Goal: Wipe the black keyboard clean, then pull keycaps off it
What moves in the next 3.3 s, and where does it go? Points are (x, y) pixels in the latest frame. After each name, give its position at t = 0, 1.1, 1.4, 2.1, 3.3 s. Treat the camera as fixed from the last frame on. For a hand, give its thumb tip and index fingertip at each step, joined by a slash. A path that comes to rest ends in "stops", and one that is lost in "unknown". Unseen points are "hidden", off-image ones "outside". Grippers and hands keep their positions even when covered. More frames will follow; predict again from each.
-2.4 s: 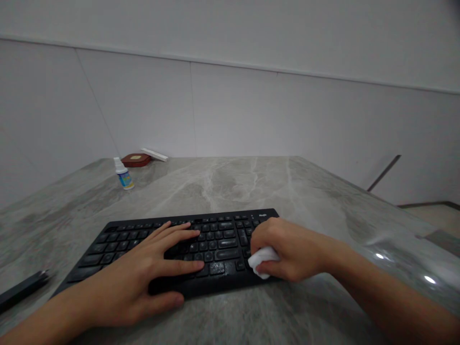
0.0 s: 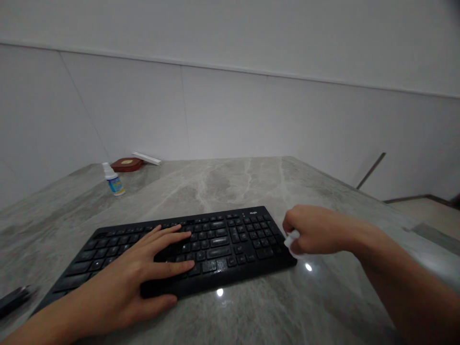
crumpled white wipe: (293, 241) (244, 216) (250, 208) (234, 209) (292, 196)
right hand: (298, 246)/(287, 242) (248, 214)/(237, 212) (253, 208)/(245, 205) (238, 209)/(230, 208) (264, 202)/(264, 198)

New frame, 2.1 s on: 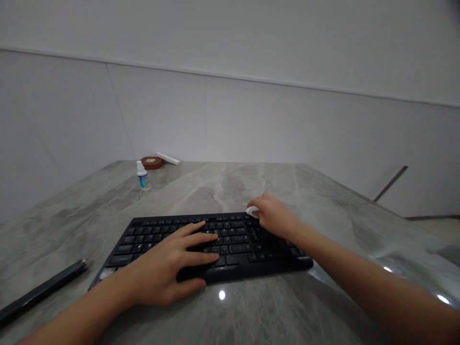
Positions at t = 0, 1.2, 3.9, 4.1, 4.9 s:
black keyboard: (207, 246) (204, 247) (258, 246) stops
crumpled white wipe: (252, 211) (308, 204) stops
black keycap puller: (42, 291) (42, 291) hidden (231, 247) (266, 211)
right hand: (256, 211)/(248, 210) (281, 207)/(280, 204) (251, 229)/(246, 209) (244, 252)/(236, 224) (262, 224)/(256, 220)

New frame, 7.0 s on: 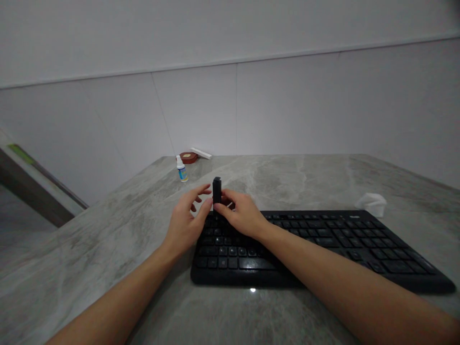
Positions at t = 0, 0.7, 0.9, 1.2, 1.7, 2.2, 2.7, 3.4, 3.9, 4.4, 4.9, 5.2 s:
black keycap puller: (217, 196) (215, 191) (215, 193) (213, 192) (217, 189) (220, 187) (233, 188) (267, 169) (274, 166) (276, 169) (277, 163) (272, 158)
left hand: (209, 199)/(210, 186) (221, 187)/(217, 190) (219, 187)/(216, 190) (217, 186)/(216, 189) (217, 177)/(216, 183) (215, 168)/(219, 172) (233, 170)/(230, 182) (250, 206)/(252, 207) (270, 206)/(266, 212) (269, 206)/(268, 211) (272, 194)/(266, 200) (265, 191)/(263, 195)
right hand: (215, 205)/(211, 200) (214, 206)/(216, 209) (213, 207)/(217, 210) (213, 207)/(217, 210) (214, 203)/(218, 207) (217, 200)/(223, 205) (229, 199)/(225, 190) (273, 134)/(275, 167) (286, 119)/(282, 160) (280, 133)/(287, 160) (293, 124)/(285, 153) (298, 113)/(272, 143)

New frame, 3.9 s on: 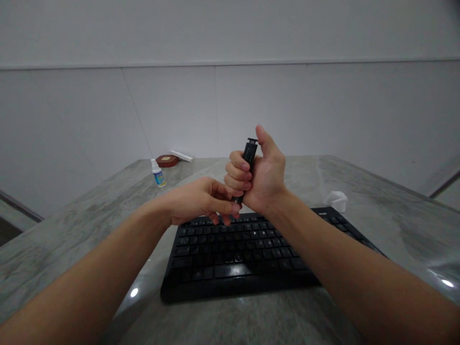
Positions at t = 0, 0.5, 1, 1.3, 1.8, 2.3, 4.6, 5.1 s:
black keycap puller: (246, 171) (249, 174) (250, 167) (244, 163) (245, 163) (249, 167) (217, 202) (219, 201)
left hand: (243, 211)/(240, 218) (242, 211)/(242, 216) (244, 199)/(239, 205) (238, 196)/(237, 200) (240, 194)/(233, 206) (246, 199)/(235, 198) unknown
right hand: (255, 124)/(252, 165) (252, 137)/(258, 164) (264, 129)/(256, 157) (266, 119)/(243, 148) (260, 124)/(245, 140) (262, 135)/(250, 143) (193, 223)/(194, 225) (194, 223)/(195, 226)

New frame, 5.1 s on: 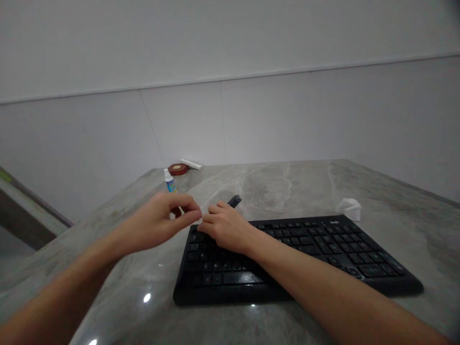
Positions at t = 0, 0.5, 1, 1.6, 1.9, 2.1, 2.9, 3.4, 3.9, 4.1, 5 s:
left hand: (197, 216)/(199, 218) (201, 229)/(208, 233) (201, 230)/(205, 234) (199, 224)/(201, 230) (199, 227)/(202, 232) (197, 229)/(201, 235) (203, 230)/(209, 231) (204, 230)/(210, 230) (200, 230)/(208, 230) (199, 231)/(209, 230) (187, 225)/(195, 225)
right hand: (203, 231)/(205, 233) (203, 229)/(207, 233) (206, 229)/(206, 228) (205, 224)/(210, 223) (206, 225)/(211, 226) (206, 225)/(210, 226) (208, 228)/(210, 231) (206, 226)/(211, 233) (212, 220)/(216, 229) (214, 220)/(217, 228) (217, 217)/(218, 225)

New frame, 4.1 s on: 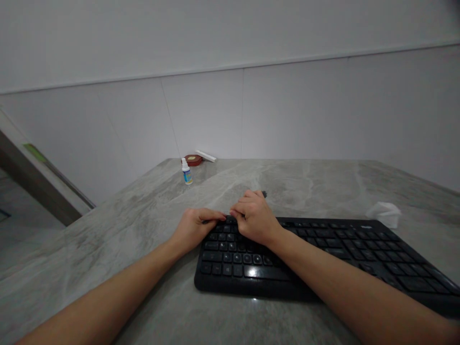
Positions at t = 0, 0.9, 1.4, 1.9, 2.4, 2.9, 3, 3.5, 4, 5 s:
small black keycap: hidden (209, 212) (200, 215) (200, 212) (202, 212) (204, 213) (206, 212) (207, 212) (206, 214) (226, 190)
left hand: (218, 220)/(228, 220) (205, 213)/(212, 214) (194, 215)/(207, 212) (201, 213)/(205, 213) (201, 214)/(205, 210) (202, 214)/(207, 212) (201, 214)/(206, 210) (205, 214)/(208, 210) (205, 214)/(209, 214) (228, 189)/(227, 188)

